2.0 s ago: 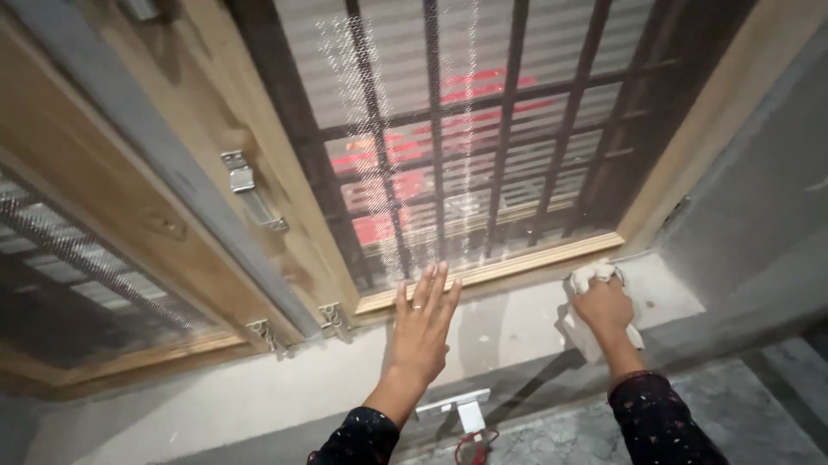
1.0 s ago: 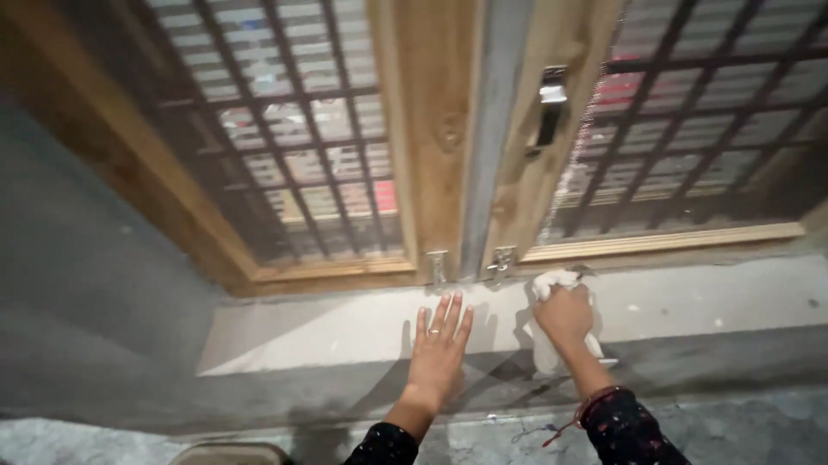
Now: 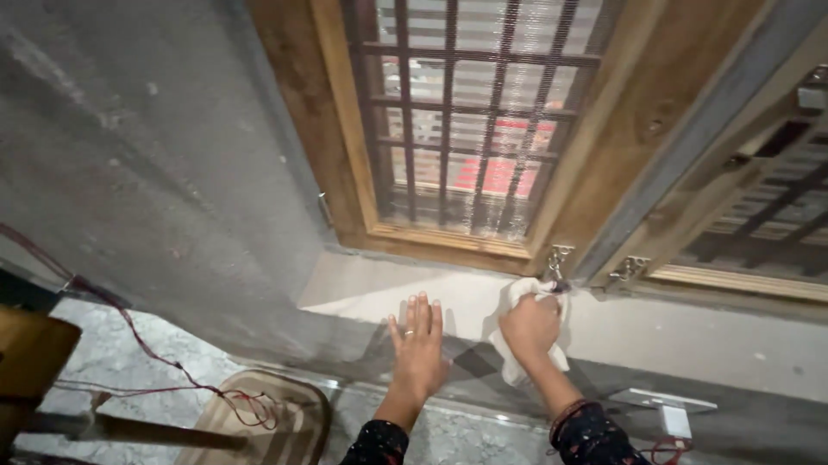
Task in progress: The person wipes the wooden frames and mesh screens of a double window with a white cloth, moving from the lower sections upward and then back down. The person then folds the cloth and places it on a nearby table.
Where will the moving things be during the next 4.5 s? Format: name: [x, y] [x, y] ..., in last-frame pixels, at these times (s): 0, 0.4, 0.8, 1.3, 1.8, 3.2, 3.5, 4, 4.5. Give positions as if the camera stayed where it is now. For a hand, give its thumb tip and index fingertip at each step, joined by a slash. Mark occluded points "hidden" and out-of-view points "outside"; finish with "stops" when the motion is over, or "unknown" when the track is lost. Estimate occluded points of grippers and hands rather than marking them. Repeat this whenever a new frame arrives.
white cloth with dark stripes: [528, 323] [428, 327] [370, 345] [319, 315] [387, 336] outside outside outside outside
left hand: [448, 360]/[434, 302] [399, 384]/[375, 331] [353, 392]/[317, 345] [321, 383]/[273, 345] [395, 371]/[362, 311] outside outside outside outside/[805, 428]
right hand: [511, 311]/[521, 302] [420, 326]/[415, 307] [361, 347]/[351, 329] [303, 327]/[292, 304] [392, 343]/[368, 329] outside outside outside outside

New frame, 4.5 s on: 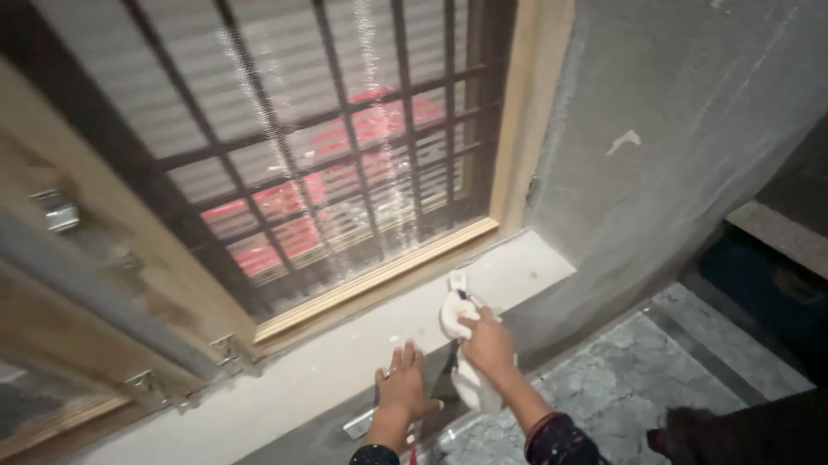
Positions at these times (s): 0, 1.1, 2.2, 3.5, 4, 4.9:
white cloth with dark stripes: [468, 346] outside outside outside outside outside
left hand: [440, 410]/[417, 349] [372, 434]/[367, 405] [522, 400]/[529, 382] outside outside outside
right hand: [464, 340]/[459, 321] [402, 430]/[394, 398] outside/[698, 455] outside outside outside

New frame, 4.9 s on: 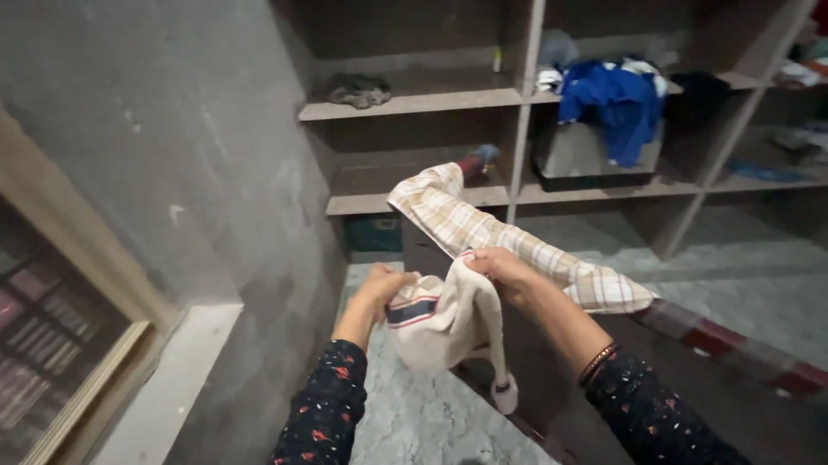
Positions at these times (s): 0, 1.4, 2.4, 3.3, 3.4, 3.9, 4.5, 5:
white cloth with dark stripes: [449, 320] outside hidden hidden hidden hidden hidden hidden
left hand: [419, 280]/[407, 273] outside unknown
right hand: [462, 263]/[456, 268] outside unknown

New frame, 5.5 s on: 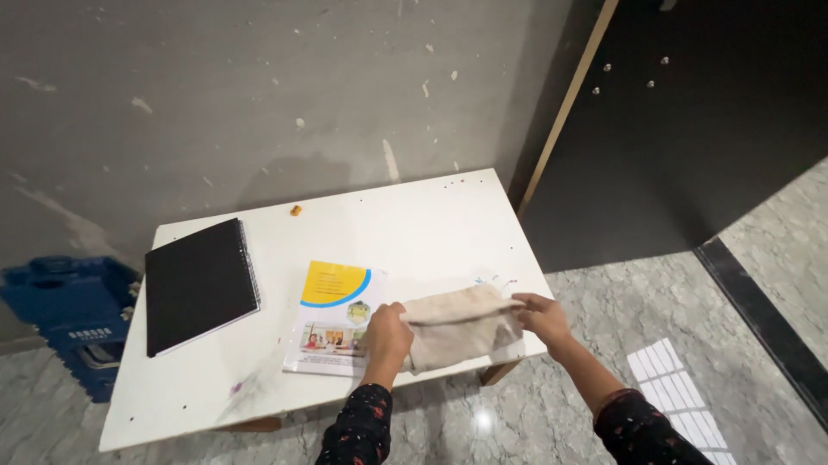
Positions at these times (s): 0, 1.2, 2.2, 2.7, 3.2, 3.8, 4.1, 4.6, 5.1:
white cloth with dark stripes: [455, 328] [450, 244] hidden hidden hidden hidden hidden hidden hidden
left hand: [401, 325]/[404, 308] [529, 256]/[536, 242] [657, 204]/[703, 210] [636, 225]/[675, 241] [700, 274]/[755, 297] outside outside outside unknown
right hand: [522, 316]/[515, 298] [545, 259]/[554, 250] [662, 195]/[692, 202] [642, 236]/[667, 250] [698, 293]/[731, 311] outside outside outside unknown

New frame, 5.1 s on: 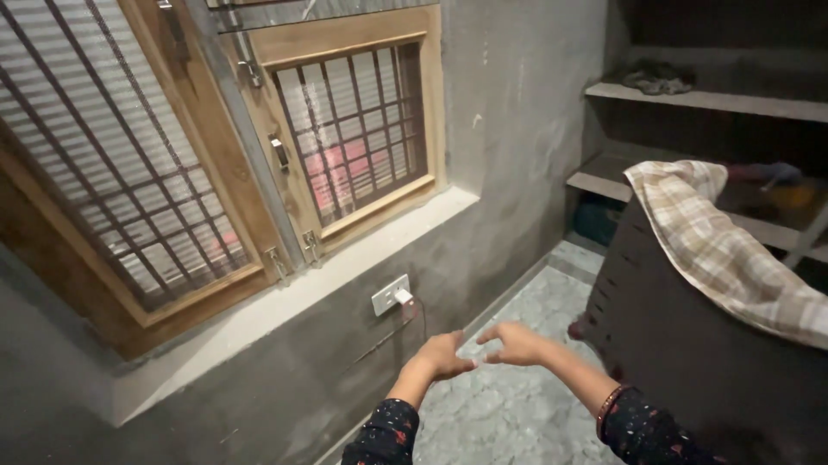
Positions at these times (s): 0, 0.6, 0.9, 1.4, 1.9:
left hand: [473, 365]/[458, 334] [486, 321]/[462, 300] [484, 329]/[453, 312] [504, 324]/[464, 301] [548, 324]/[498, 297]
right hand: [489, 360]/[482, 341] [494, 299]/[480, 287] [494, 309]/[475, 293] [506, 313]/[477, 289] [544, 308]/[509, 281]

